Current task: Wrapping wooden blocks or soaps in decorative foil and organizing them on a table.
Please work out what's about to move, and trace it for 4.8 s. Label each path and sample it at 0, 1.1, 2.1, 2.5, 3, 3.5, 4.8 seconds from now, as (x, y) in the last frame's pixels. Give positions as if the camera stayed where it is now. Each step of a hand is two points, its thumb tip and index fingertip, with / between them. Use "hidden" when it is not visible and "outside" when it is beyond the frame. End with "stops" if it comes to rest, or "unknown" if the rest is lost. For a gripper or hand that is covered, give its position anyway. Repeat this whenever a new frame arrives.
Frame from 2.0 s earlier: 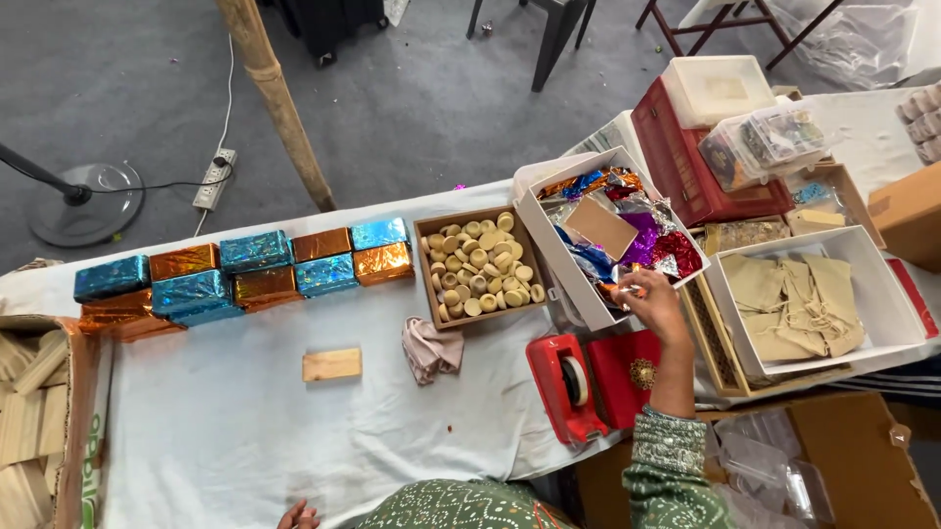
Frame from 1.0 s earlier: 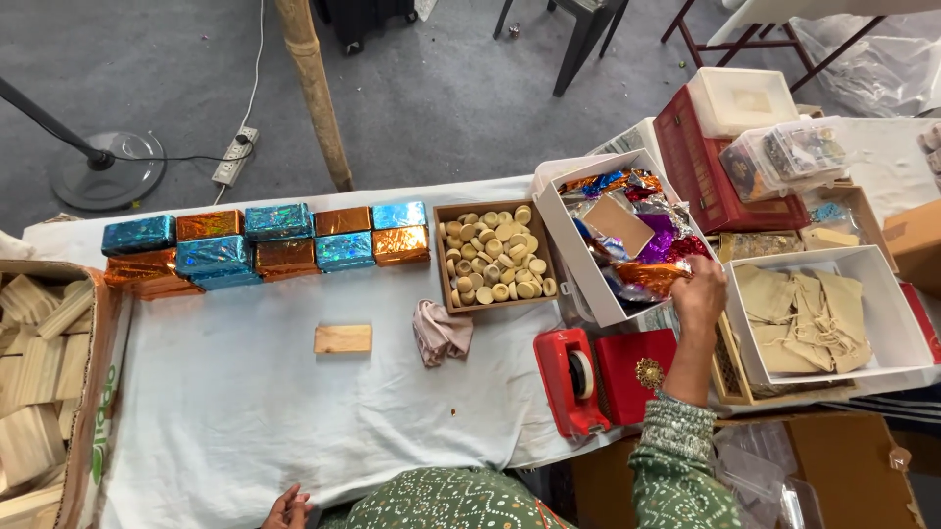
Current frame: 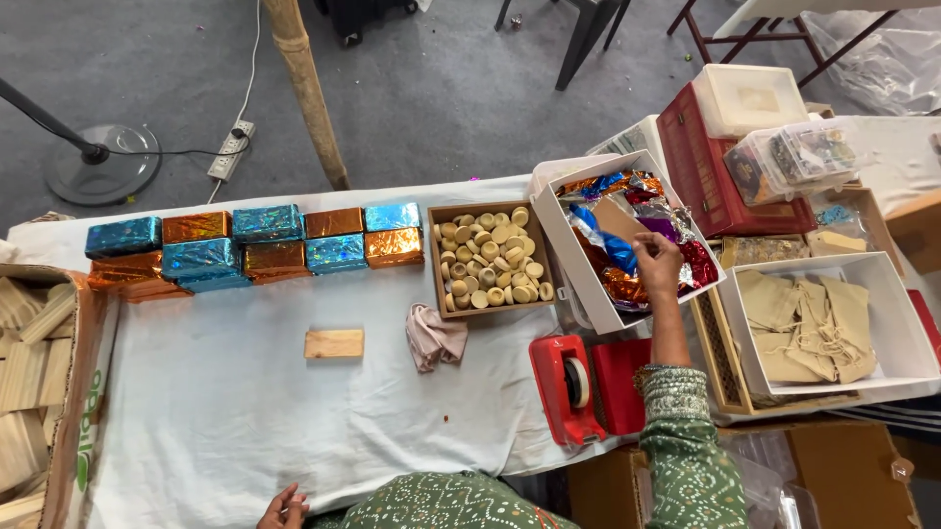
orange and silver foil sheet: hidden hidden hidden hidden (609, 239) (610, 254) (540, 260)
blue foil piece: (612, 245) (584, 231) (584, 231) (584, 231) (584, 231) (584, 231) hidden
left hand: (300, 487)/(294, 478) (300, 492)/(297, 482) (319, 438)/(317, 426) (520, 303)/(518, 265) (611, 236)/(606, 236) (610, 223)/(609, 234) (470, 259)/(476, 259)
right hand: (634, 241)/(636, 237) (607, 235)/(605, 233) (587, 246)/(582, 245) (584, 250)/(583, 252) (624, 238)/(622, 240) (617, 240)/(612, 244) (593, 260)/(592, 246)

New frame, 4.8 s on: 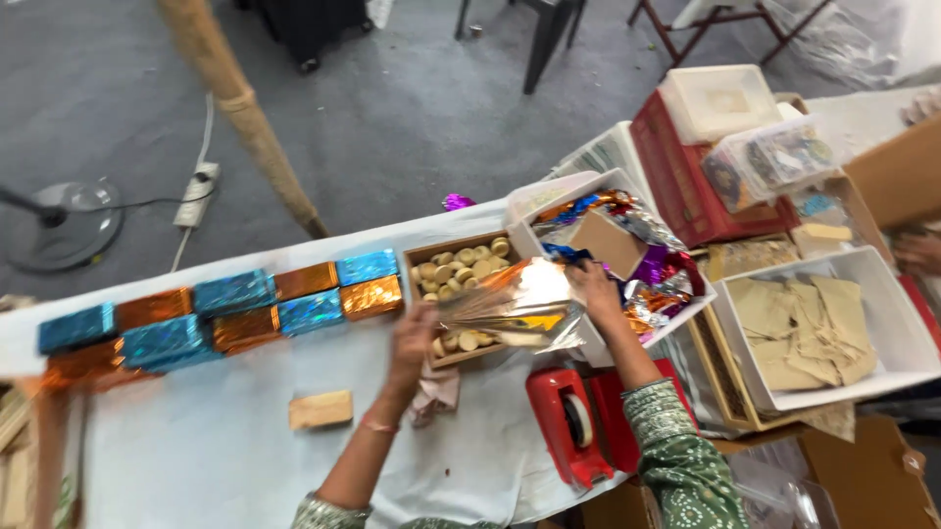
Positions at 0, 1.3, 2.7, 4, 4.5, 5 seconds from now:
bare wooden block: (321, 410) (321, 410) (321, 410) (321, 410) (317, 386) (352, 355)
orange and silver foil sheet: (507, 306) (297, 464) (297, 449) (299, 436) (277, 440) (275, 440)
left hand: (434, 313)/(441, 311) (234, 443)/(241, 447) (238, 411)/(243, 415) (266, 452)/(254, 422) (283, 460)/(255, 418) (279, 454)/(257, 418)
right hand: (571, 284)/(568, 268) (318, 448)/(309, 437) (318, 442)/(321, 427) (356, 409)/(354, 396) (328, 405)/(311, 364) (316, 427)/(337, 427)

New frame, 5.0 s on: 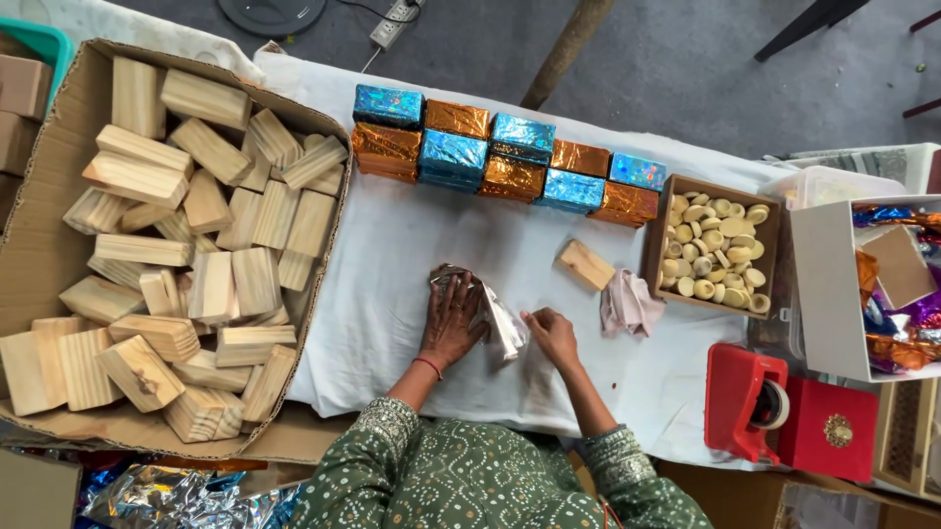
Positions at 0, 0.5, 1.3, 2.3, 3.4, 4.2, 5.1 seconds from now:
bare wooden block: (585, 264) (585, 264) (585, 264) (585, 264) (500, 296) stops
left hand: (487, 323)/(479, 283) (483, 319)/(479, 283) (488, 323)/(483, 286) (499, 323)/(496, 279) (499, 324)/(486, 276) (462, 304)/(449, 267) (480, 320)/(476, 273)
right hand: (523, 313)/(533, 320) (516, 317)/(518, 321) (539, 276)/(540, 275) (535, 305)/(548, 279) (505, 316)/(512, 279) (500, 321)/(504, 276) (506, 305)/(512, 279)

